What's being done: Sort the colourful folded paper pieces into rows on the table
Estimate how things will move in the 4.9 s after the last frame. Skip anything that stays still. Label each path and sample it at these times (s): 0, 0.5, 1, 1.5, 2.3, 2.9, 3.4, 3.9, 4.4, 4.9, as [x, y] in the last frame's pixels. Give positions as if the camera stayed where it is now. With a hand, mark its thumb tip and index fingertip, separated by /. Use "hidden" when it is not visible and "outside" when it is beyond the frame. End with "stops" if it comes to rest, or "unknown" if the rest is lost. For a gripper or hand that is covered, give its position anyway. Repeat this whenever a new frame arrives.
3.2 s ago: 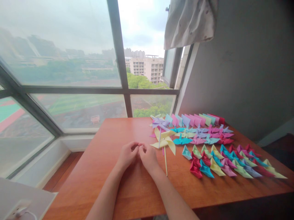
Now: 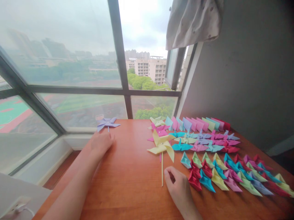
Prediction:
yellow paper pinwheel: [162, 145] [162, 145] [166, 144] [126, 129] [95, 139] stops
pink paper pinwheel: [160, 130] [160, 130] [160, 130] [160, 130] [160, 130] [160, 133] [132, 121] [125, 123] stops
green paper pinwheel: [157, 122] [157, 122] [157, 122] [157, 122] [157, 122] [157, 122] [157, 122] [157, 122] [156, 124] [126, 125]
left hand: [117, 135]/[113, 142] [167, 172]/[162, 178] [166, 173]/[164, 179] [129, 156]/[128, 162] [144, 152]/[140, 157] [159, 155]/[159, 157] [138, 141]/[136, 137] unknown

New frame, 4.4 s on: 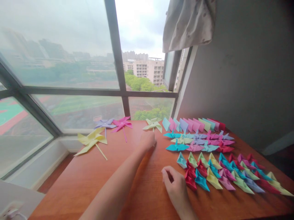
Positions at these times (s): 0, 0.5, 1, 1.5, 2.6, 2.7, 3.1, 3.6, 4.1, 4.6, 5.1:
green paper pinwheel: [153, 125] [122, 126] [80, 161] stops
bunch of colourful paper boats: [204, 172] [204, 172] [204, 172] [204, 172] [197, 174] [198, 174] [190, 173] [131, 150] [124, 148] [114, 152] [114, 152]
left hand: [155, 140]/[153, 136] [125, 148]/[123, 155] [96, 176]/[93, 189] [171, 191]/[172, 172] [198, 201]/[192, 164] [200, 203]/[193, 164] [194, 199]/[192, 169] [129, 156]/[132, 143] [134, 155]/[135, 144] [140, 140]/[139, 130] [185, 147]/[178, 134]
right hand: [163, 171]/[162, 178] [163, 172]/[162, 179] [162, 173]/[161, 178] [206, 178]/[203, 171] [203, 170]/[202, 159] [208, 168]/[207, 158] [192, 172]/[189, 162] [139, 141]/[141, 137] [175, 151]/[174, 145] [197, 146]/[198, 138] [191, 138]/[190, 133]

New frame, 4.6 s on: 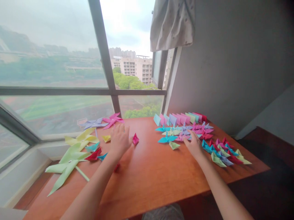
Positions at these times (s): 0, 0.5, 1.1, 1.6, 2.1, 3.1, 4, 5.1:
bunch of blue and pastel paper cranes: [174, 133] [173, 133] [170, 134] [152, 136] [112, 129] [104, 133] stops
bunch of green, red and purple paper boats: [220, 153] [220, 153] [220, 153] [220, 153] [220, 153] [220, 153] [207, 155] [174, 158]
blue paper boat: hidden hidden hidden hidden [205, 147] [205, 147] [196, 146] [165, 143]
left hand: [133, 137]/[132, 127] [175, 139]/[168, 128] [169, 140]/[169, 133] [150, 137]/[151, 128] [104, 125]/[108, 121] [174, 159]/[175, 156] [145, 160]/[150, 151] [176, 172]/[169, 146]
right hand: [185, 137]/[186, 130] [179, 131]/[179, 127] [174, 130]/[173, 129] [155, 128]/[153, 130] [119, 120]/[117, 118] unknown

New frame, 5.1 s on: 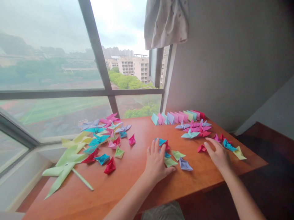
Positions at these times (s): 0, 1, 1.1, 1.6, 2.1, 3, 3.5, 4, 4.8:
bunch of green, red and purple paper boats: [171, 156] [134, 151] [128, 150] [120, 153] [121, 152] [121, 152] [121, 152] [121, 152] hidden
bunch of mostly pink paper cranes: [196, 130] [196, 130] [196, 130] [196, 130] [196, 130] [192, 130] [173, 139] [118, 140] [118, 134]
left hand: [173, 171]/[166, 145] [129, 156]/[132, 146] [120, 155]/[123, 145] [120, 158]/[122, 149] [154, 163]/[160, 154] [195, 138]/[189, 128] [168, 141]/[170, 138] [107, 143]/[113, 137] [130, 143]/[129, 136]
right hand: [204, 143]/[204, 139] [141, 142]/[144, 138] [135, 141]/[138, 136] [157, 139]/[158, 135] [203, 135]/[204, 131] [194, 126]/[191, 127] [173, 131]/[170, 130] [134, 124]/[131, 122] [193, 144]/[197, 137]

